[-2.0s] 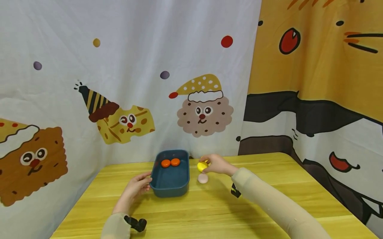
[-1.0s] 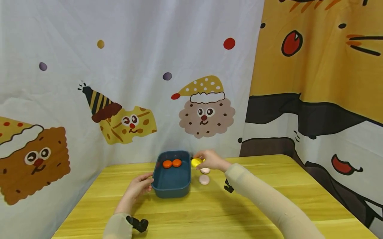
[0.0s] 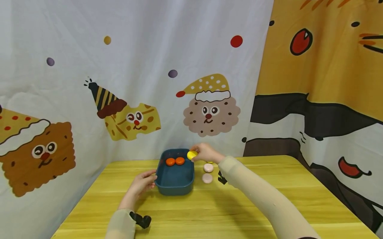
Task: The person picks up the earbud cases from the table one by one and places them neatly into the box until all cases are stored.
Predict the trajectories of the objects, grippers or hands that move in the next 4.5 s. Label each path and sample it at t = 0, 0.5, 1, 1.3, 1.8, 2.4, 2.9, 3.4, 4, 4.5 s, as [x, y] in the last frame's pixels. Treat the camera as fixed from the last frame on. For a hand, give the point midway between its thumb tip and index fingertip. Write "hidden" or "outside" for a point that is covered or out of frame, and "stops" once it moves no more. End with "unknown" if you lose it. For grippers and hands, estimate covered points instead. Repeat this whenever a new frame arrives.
yellow round earbud case: [192, 155] [190, 153] [188, 152] [189, 152] [186, 151] [182, 151] [179, 151] [178, 152] [175, 154] [177, 167]
right hand: [191, 156] [190, 154] [188, 154] [188, 153] [185, 152] [182, 152] [179, 153] [177, 153] [174, 154] [174, 155]

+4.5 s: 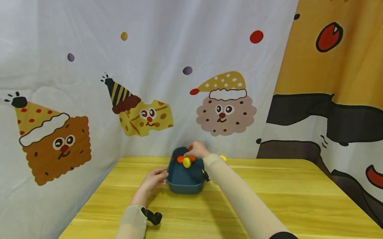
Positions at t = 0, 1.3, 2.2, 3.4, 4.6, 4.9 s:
pink round earbud case: [219, 180] [219, 180] [219, 180] [219, 179] [222, 175] [222, 172]
right hand: [186, 153] [191, 150] [217, 173] [218, 180] [220, 176] [221, 173]

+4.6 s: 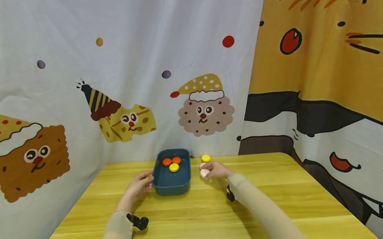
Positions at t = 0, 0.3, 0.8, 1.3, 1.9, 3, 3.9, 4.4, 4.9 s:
pink round earbud case: [205, 173] [205, 170] [206, 166] [205, 163] [206, 159] [203, 152] [194, 154] [188, 154] [184, 155]
right hand: [204, 175] [205, 172] [205, 167] [204, 165] [205, 160] [202, 153] [193, 155] [187, 154] [183, 155]

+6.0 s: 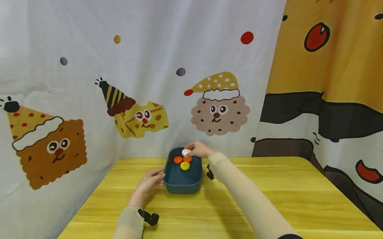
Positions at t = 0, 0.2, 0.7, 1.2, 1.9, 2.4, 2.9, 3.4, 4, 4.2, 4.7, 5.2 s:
pink round earbud case: [186, 153] [185, 152] [180, 153] [177, 155] [176, 158] [171, 169] stops
right hand: [186, 153] [184, 152] [178, 154] [177, 155] [176, 157] [176, 157] [177, 156] [187, 151] [210, 153] [215, 155] [216, 163] [215, 166]

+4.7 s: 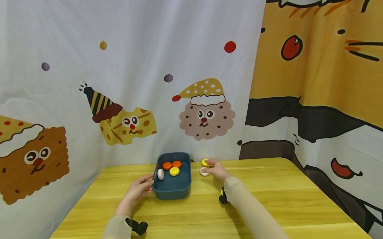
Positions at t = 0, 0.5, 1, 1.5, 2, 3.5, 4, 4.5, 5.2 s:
pink round earbud case: [204, 171] [204, 171] [204, 171] [205, 170] [205, 167] [207, 157] [206, 153] [203, 151] [201, 151]
right hand: [205, 167] [204, 169] [204, 171] [204, 171] [205, 169] [207, 157] [206, 153] [203, 152] [201, 151]

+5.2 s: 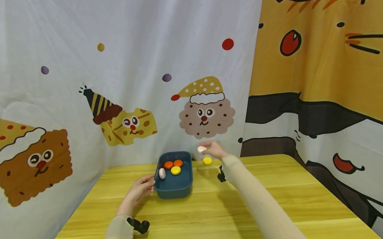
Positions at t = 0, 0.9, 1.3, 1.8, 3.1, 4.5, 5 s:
pink round earbud case: [202, 149] [196, 152] [193, 153] [191, 155] [185, 168] stops
right hand: [201, 150] [195, 152] [192, 153] [190, 156] [190, 159] [211, 158] [212, 160]

